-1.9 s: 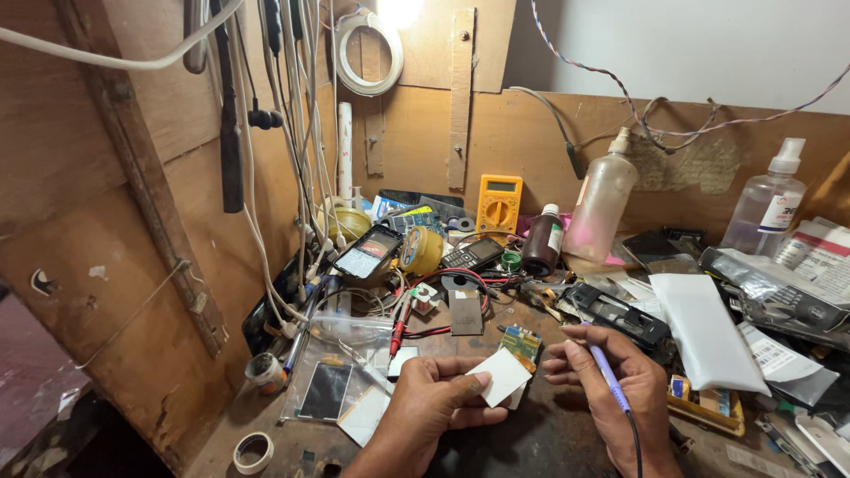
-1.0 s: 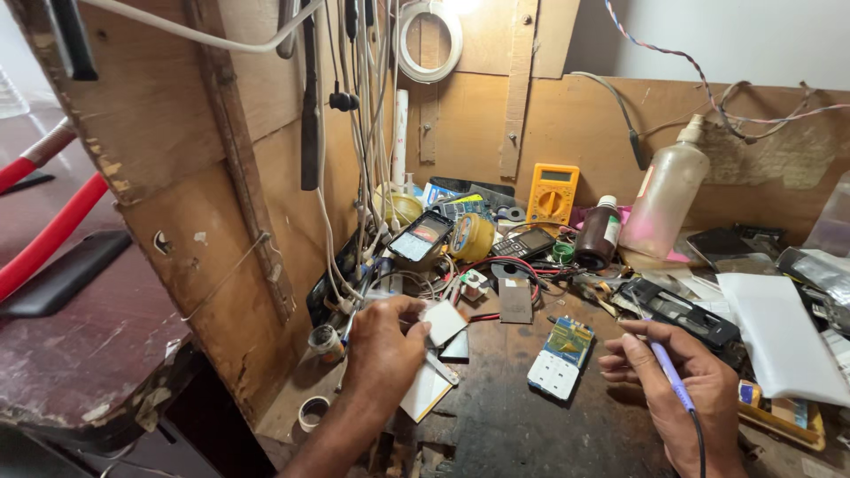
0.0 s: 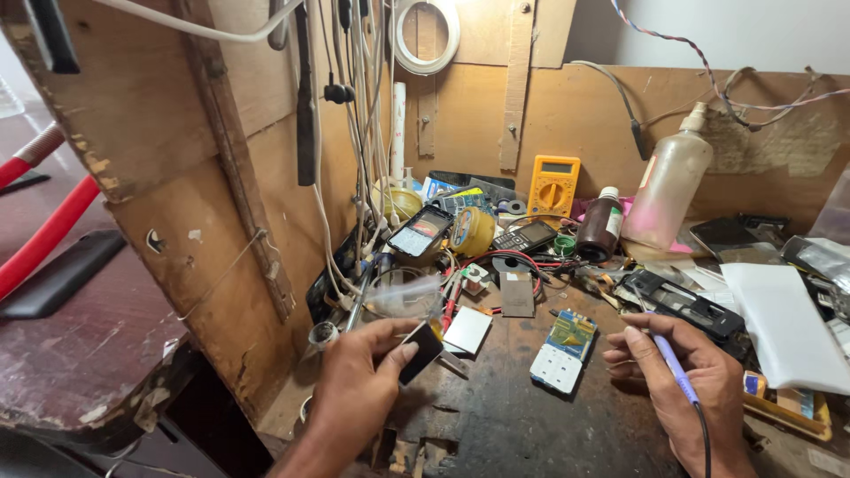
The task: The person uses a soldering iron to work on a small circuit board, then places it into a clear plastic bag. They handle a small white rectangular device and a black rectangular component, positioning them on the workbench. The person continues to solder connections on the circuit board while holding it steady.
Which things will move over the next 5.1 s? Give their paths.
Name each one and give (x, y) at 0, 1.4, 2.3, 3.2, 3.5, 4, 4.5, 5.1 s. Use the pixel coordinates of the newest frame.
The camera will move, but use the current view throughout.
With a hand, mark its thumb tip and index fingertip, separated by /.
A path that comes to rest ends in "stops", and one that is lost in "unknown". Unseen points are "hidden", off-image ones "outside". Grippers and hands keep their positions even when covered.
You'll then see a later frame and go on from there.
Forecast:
black LCD screen with white back and orange ribbon: (421, 351) (468, 354) (513, 354) (504, 341) (499, 345) (505, 357) (530, 340) (488, 342)
clear plastic zip bag: (398, 305) (398, 305) (398, 305) (398, 305) (398, 305) (398, 305) (398, 305) (442, 353)
purple corded soldering iron: (673, 366) (674, 367) (673, 368) (674, 368) (675, 368) (675, 368) (676, 367) (697, 380)
left hand: (412, 350)/(416, 324) (456, 361)/(464, 340) (506, 330)/(510, 343) (499, 316)/(547, 327) (483, 311)/(549, 328) (485, 318)/(550, 345) (548, 348)/(513, 324) (444, 310)/(435, 287)
right hand: (634, 334)/(626, 317) (636, 332)/(629, 318) (636, 333)/(627, 318) (634, 333)/(627, 319) (635, 333)/(627, 319) (636, 334)/(629, 320) (636, 334)/(630, 319) (657, 320)/(636, 303)

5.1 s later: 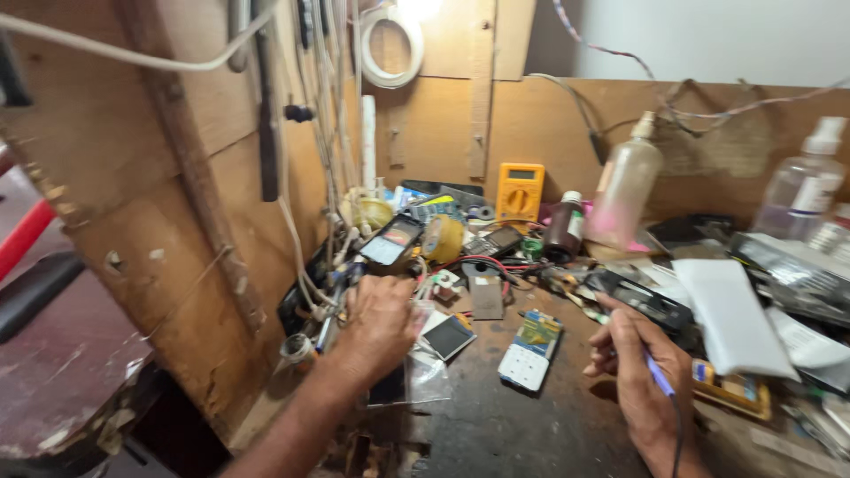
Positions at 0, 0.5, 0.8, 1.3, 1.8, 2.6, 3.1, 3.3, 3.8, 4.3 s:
black LCD screen with white back: (388, 385) (378, 378) (378, 366) (413, 329) (485, 331) hidden hidden hidden hidden hidden
clear plastic zip bag: (414, 358) (414, 354) (401, 333) (422, 294) (459, 308) (462, 339) (482, 357) (497, 353) (529, 362) (540, 360)
purple corded soldering iron: (656, 372) outside outside outside hidden hidden hidden hidden hidden hidden
left hand: (418, 316)/(409, 294) (387, 314)/(394, 291) (370, 296)/(379, 281) (373, 261)/(377, 256) (425, 273)/(447, 287) (475, 294)/(487, 303) (491, 298)/(494, 308) (511, 305)/(511, 315) (542, 330)/(535, 340) (548, 340)/(547, 346)
right hand: (618, 317)/(600, 301) outside outside outside unknown

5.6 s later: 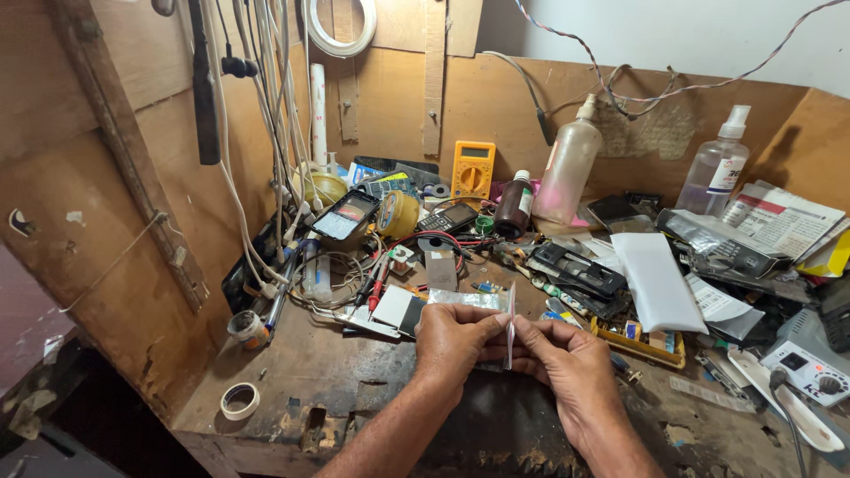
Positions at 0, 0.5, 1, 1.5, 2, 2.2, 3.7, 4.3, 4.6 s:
clear plastic zip bag: (489, 319) (490, 319) (491, 320) (501, 327) (503, 326) (503, 325) (461, 269) (482, 279) (485, 284)
left hand: (504, 316)/(503, 319) (504, 316)/(503, 319) (510, 312)/(504, 317) (502, 313)/(505, 317) (501, 312)/(503, 319) (500, 312)/(503, 322) (463, 277)/(471, 278) (458, 300)/(450, 295) (471, 302)/(477, 311)
right hand: (523, 321)/(512, 331) (523, 322)/(514, 332) (519, 318)/(515, 327) (516, 319)/(516, 327) (516, 318)/(518, 328) (521, 316)/(519, 322) (549, 266)/(538, 277) (542, 280)/(537, 282) (545, 271)/(540, 283)

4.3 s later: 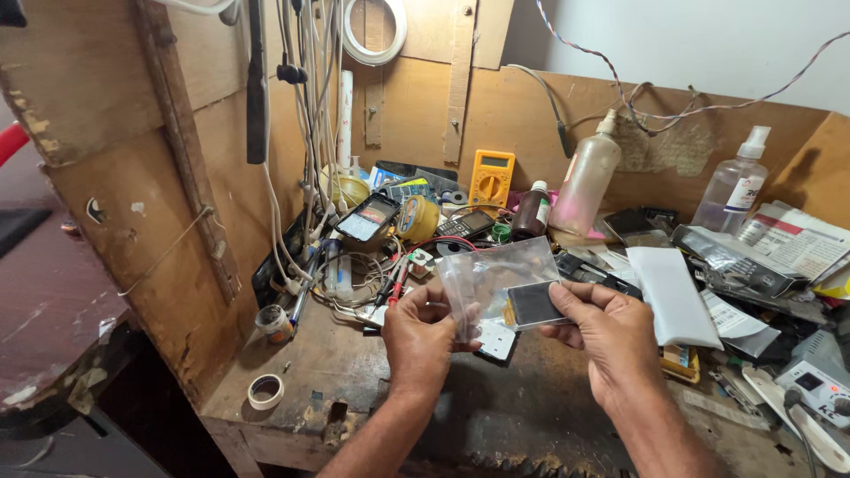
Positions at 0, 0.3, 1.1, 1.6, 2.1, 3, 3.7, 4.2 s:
black LCD screen with white back: (535, 304) (539, 303) (535, 312) (536, 310) (440, 331) (403, 315) (453, 336) (465, 313)
clear plastic zip bag: (498, 285) (501, 290) (498, 304) (503, 307) (509, 299) (554, 247) stops
phone circuit board with white keypad: (499, 335) (499, 335) (499, 335) (499, 335) (499, 335) (499, 335) (505, 331) (507, 317)
left hand: (474, 305)/(466, 299) (487, 307)/(492, 317) (501, 316)/(499, 298) (513, 319)/(509, 314) (456, 298)/(452, 304) (402, 297)/(423, 301) (459, 323)/(457, 310) (476, 319)/(470, 299)
right hand: (558, 289)/(553, 291) (562, 281)/(556, 292) (550, 277)/(537, 301) (548, 285)/(541, 292) (561, 282)/(554, 298) (537, 318)/(505, 278) (512, 352)/(504, 291) (503, 336)/(511, 290)

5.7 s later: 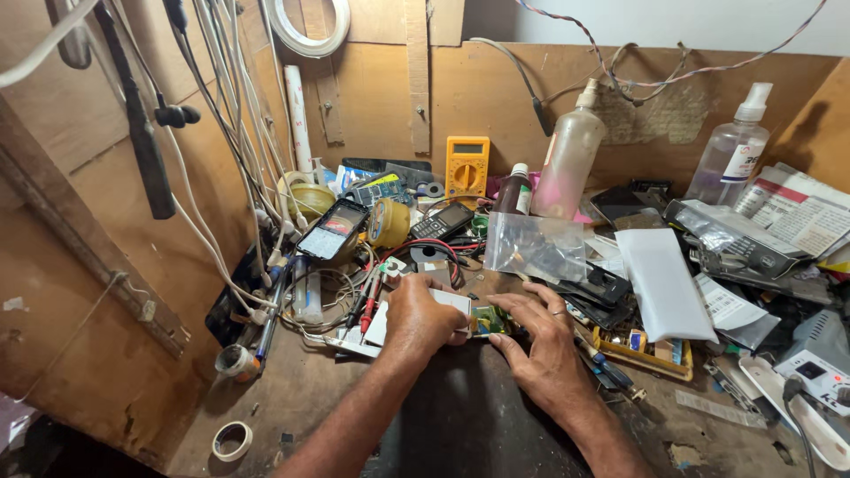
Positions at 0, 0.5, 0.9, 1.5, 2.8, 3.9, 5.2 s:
right hand: (492, 341)/(492, 300) (491, 341)/(491, 296) (489, 345)/(495, 296) (490, 344)/(498, 296) (491, 343)/(501, 301) (490, 344)/(502, 304) (491, 343)/(510, 308)

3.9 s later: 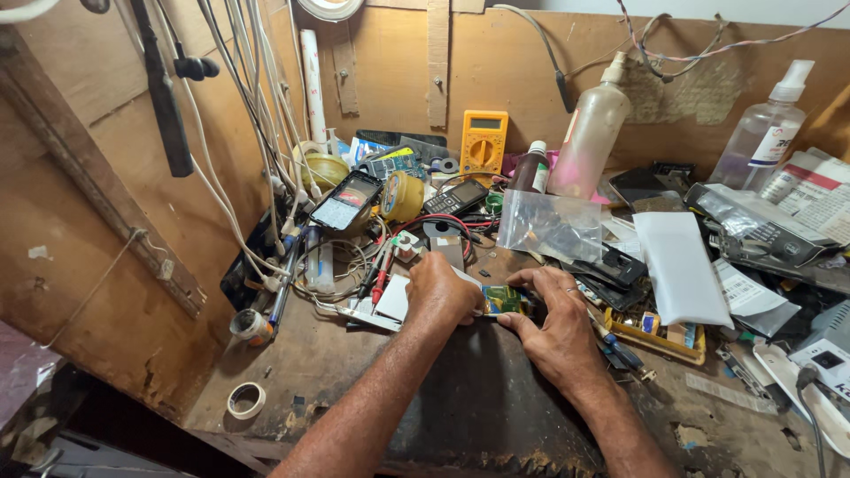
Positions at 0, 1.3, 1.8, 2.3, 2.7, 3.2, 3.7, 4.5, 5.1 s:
black LCD screen with white back: (467, 281) (469, 284) (469, 281) (469, 280) (470, 280) (469, 283) (449, 281) (467, 287) (469, 289)
thin blue-purple hand tool with metal tip: hidden hidden hidden hidden hidden hidden (594, 331) (594, 331) (608, 353)
left hand: (480, 302)/(459, 290) (477, 298)/(463, 282) (480, 295)/(457, 284) (477, 300)/(459, 288) (477, 296)/(459, 286) (473, 292)/(451, 279) (464, 300)/(441, 287) (476, 302)/(453, 293) (478, 303)/(461, 295)
right hand: (499, 321)/(514, 282) (500, 321)/(521, 287) (501, 320)/(522, 288) (500, 319)/(521, 288) (500, 318)/(522, 289) (515, 316)/(535, 279) outside (791, 407)/(791, 391) (581, 335)/(577, 321)

